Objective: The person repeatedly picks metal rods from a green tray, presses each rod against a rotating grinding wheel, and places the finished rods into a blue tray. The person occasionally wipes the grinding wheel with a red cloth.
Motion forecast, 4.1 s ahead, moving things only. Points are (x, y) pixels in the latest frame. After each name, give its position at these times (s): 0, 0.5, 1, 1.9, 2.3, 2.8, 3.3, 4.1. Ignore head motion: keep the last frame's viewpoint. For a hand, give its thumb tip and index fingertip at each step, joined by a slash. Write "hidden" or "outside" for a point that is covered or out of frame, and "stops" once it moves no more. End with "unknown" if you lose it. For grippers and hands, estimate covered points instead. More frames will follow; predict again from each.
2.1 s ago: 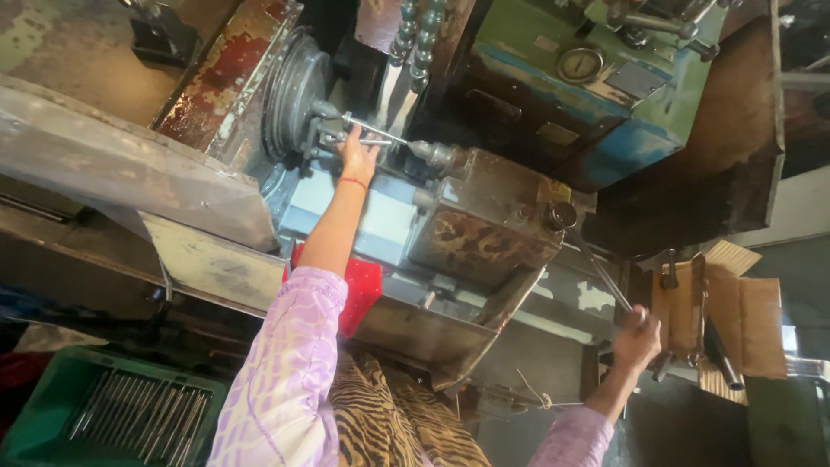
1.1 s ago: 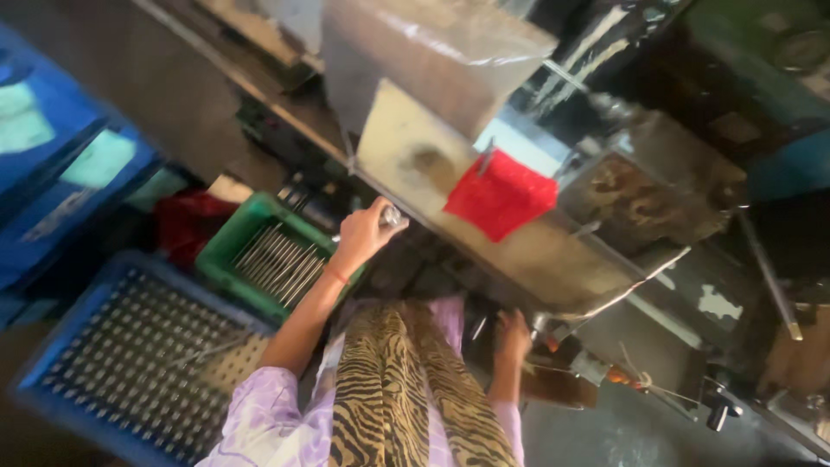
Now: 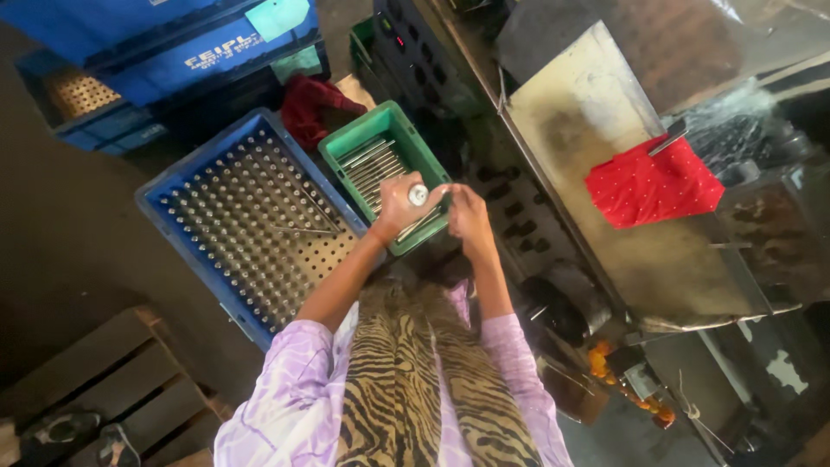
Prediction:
steel ring clamp with T-screw: (420, 195) (412, 190) (418, 187) (510, 245) (505, 251) (503, 266) (488, 236) (509, 251)
shiny metal rod: hidden hidden hidden hidden hidden hidden (411, 207) (494, 250)
left hand: (441, 184)/(418, 195) (431, 181)/(430, 195) (431, 181)/(427, 200) (382, 227)/(384, 221) (340, 184)/(308, 193) (328, 233)/(327, 223) (414, 206)/(426, 189) (509, 268)/(518, 248)
right hand: (457, 184)/(444, 188) (463, 183)/(446, 181) (455, 195)/(444, 192) (522, 263)/(527, 259) (517, 272)/(521, 268) (513, 285)/(518, 280) (505, 259)/(507, 252) (541, 267)/(511, 272)

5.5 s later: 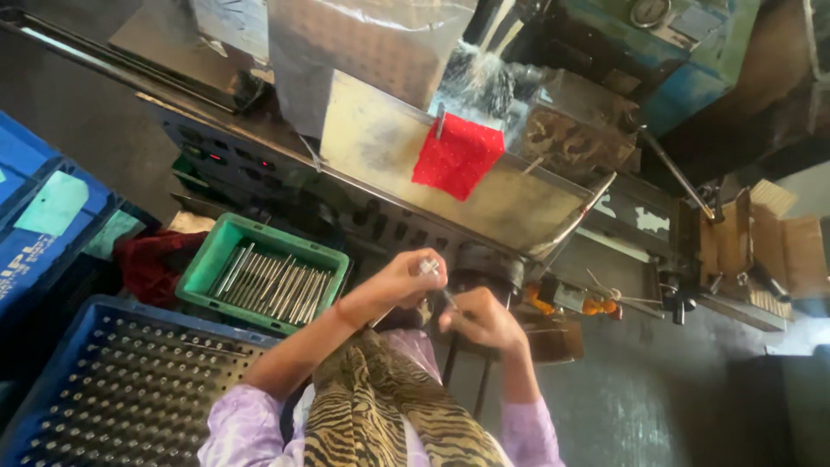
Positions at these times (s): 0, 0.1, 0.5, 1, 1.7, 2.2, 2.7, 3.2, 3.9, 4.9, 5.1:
long steel lever handle: (676, 173) (676, 173) (676, 173) (676, 173) (665, 182) (663, 185) (663, 180) (664, 181) (667, 167) (675, 167) (675, 167)
steel ring clamp with T-screw: (429, 269) (435, 268) (437, 259) (447, 159) (456, 65) (452, 72) (452, 76) (453, 69) (470, 50) (455, 43) hidden
steel ring clamp with T-screw: hidden hidden hidden hidden hidden hidden (448, 54) (450, 58) (463, 55) (460, 50) (481, 11)
shiny metal rod: hidden hidden hidden hidden hidden hidden (471, 68) (469, 76) (482, 73) (481, 65) (498, 50)
shiny metal rod: (399, 298) (409, 300) (425, 270) (443, 227) (477, 94) (474, 97) (474, 99) (477, 86) (497, 63) (487, 60) (487, 60)
left hand: (445, 280)/(443, 277) (451, 280)/(448, 274) (458, 264)/(450, 264) (479, 188)/(474, 192) (482, 56)/(466, 55) (477, 62)/(461, 59) (477, 63)/(460, 57) (478, 58)/(464, 51) (494, 56)/(474, 46) (481, 24)/(467, 24) (500, 21)/(496, 27)
right hand: (448, 315)/(453, 318) (454, 321)/(470, 322) (463, 302)/(462, 302) (496, 231)/(503, 233) (698, 192)/(693, 216) (702, 203)/(693, 227) (703, 203)/(694, 226) (701, 209)/(692, 231) (712, 203)/(699, 223) (695, 253)/(680, 261) (609, 305)/(595, 301)

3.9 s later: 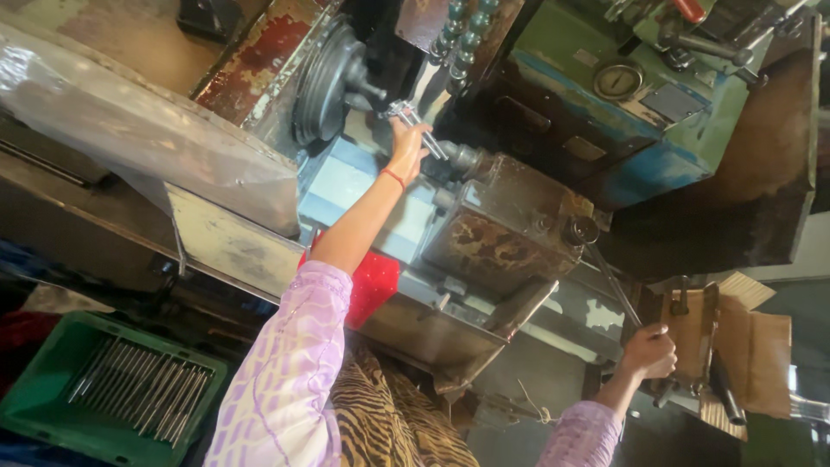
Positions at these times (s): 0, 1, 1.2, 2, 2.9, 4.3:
steel ring clamp with T-screw: (399, 109) (374, 107) hidden hidden hidden hidden
steel ring clamp with T-screw: (392, 114) (382, 115) (387, 92) (210, 307) (151, 393) (121, 358)
shiny metal rod: (415, 137) (407, 135) (408, 142) (205, 311) (174, 391) (161, 389)
small steel ring gauge: hidden hidden hidden (465, 270) (211, 387) (463, 273)
left hand: (428, 121)/(407, 103) (406, 88)/(390, 84) (410, 108)/(407, 113) (225, 301)/(223, 307) (134, 368)/(138, 358) (135, 354)/(133, 358)
right hand: (670, 319)/(654, 334) (642, 378)/(627, 376) (542, 418)/(529, 405) (450, 267)/(471, 274) (203, 392)/(213, 388) (444, 260)/(464, 266)

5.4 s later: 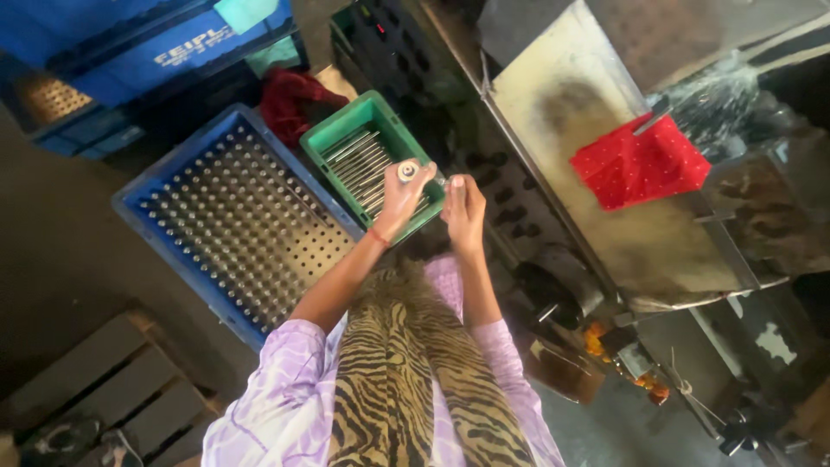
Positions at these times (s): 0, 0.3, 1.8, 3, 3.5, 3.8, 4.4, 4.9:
steel ring clamp with T-screw: (410, 171) (404, 179) (522, 235) (506, 245) (517, 225) (518, 235) (543, 235) (587, 228)
shiny metal rod: (406, 171) (401, 179) (300, 201) hidden hidden hidden hidden hidden
shiny metal rod: hidden hidden hidden (504, 256) (487, 249) (520, 249) (553, 246) (611, 230)
left hand: (433, 164)/(424, 184) (425, 166)/(410, 187) (310, 186)/(320, 195) (498, 257)/(513, 239) (521, 235)/(521, 233) (527, 254)/(530, 236) (552, 255)/(557, 240) (592, 249)/(597, 234)
right hand: (459, 179)/(447, 190) (446, 174)/(432, 175) (537, 259)/(539, 254) (533, 256)/(520, 259) (531, 253)/(533, 258) (533, 270)/(539, 268) (553, 264)/(553, 272) (590, 289)/(593, 288)

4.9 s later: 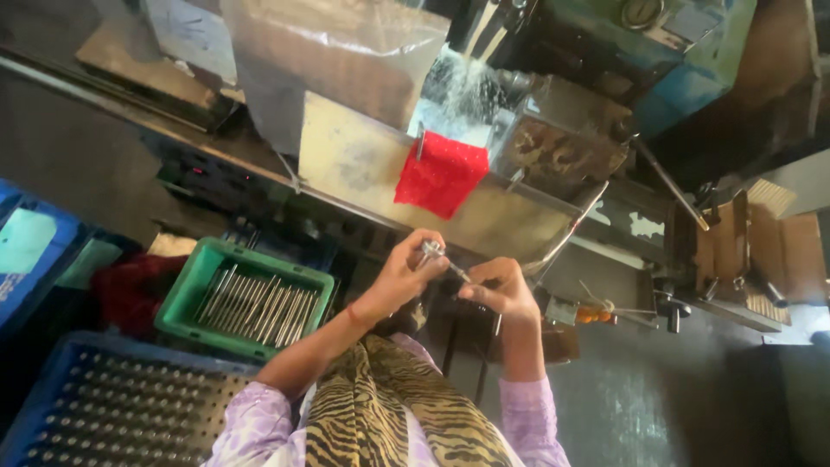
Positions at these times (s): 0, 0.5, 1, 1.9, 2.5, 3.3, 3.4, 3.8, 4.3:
steel ring clamp with T-screw: hidden hidden (440, 57) (458, 52) (426, 66) (425, 61) (427, 59) (457, 6) (367, 176)
steel ring clamp with T-screw: (432, 249) (501, 183) (450, 66) (470, 42) (443, 55) (443, 50) stops
shiny metal rod: hidden hidden (466, 68) (477, 75) (450, 80) (442, 71) (450, 71) (471, 46) (364, 179)
shiny metal rod: (423, 258) (494, 187) (469, 97) (492, 64) (467, 70) (470, 62) stops
left hand: (445, 264)/(442, 250) (510, 199)/(509, 188) (472, 58)/(464, 54) (487, 49)/(470, 45) (465, 59)/(440, 53) (464, 54)/(433, 47) (462, 55)/(433, 48) (474, 15)/(466, 21) (386, 171)/(370, 176)
right hand: (465, 294)/(470, 290) (522, 226)/(526, 232) (684, 192)/(686, 212) (697, 203)/(687, 229) (698, 202)/(688, 228) (692, 217)/(685, 236) (692, 219)/(693, 231) (594, 309)/(587, 309) (527, 292)/(513, 291)

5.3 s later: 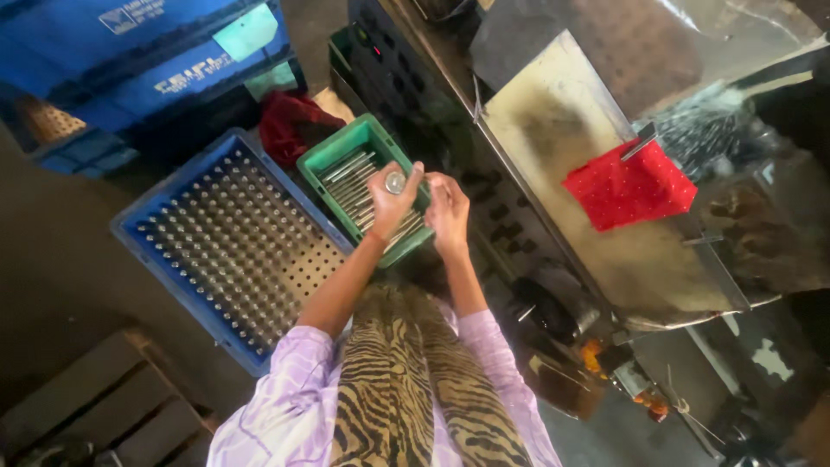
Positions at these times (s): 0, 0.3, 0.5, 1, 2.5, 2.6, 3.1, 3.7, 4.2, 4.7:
steel ring clamp with T-screw: (397, 183) (389, 167) (401, 166) (509, 239) (497, 285) (498, 287) (505, 290) (496, 290) (492, 280) (491, 283)
shiny metal rod: (394, 183) (386, 168) (398, 204) (384, 200) hidden hidden hidden hidden hidden hidden
left hand: (422, 166)/(414, 183) (410, 155)/(405, 173) (415, 171)/(414, 179) (381, 207)/(386, 203) (418, 241)/(424, 230) (416, 241)/(425, 220) (394, 217)/(382, 183) (367, 191)/(353, 165) (357, 184)/(357, 159) (347, 166)/(349, 159)
right hand: (438, 180)/(428, 180) (421, 173)/(421, 168) (430, 169)/(434, 164) (523, 255)/(529, 253) (508, 304)/(514, 302) (508, 306)/(515, 303) (512, 307)/(519, 306) (504, 306)/(511, 303) (499, 296)/(507, 293) (500, 299)/(508, 294)

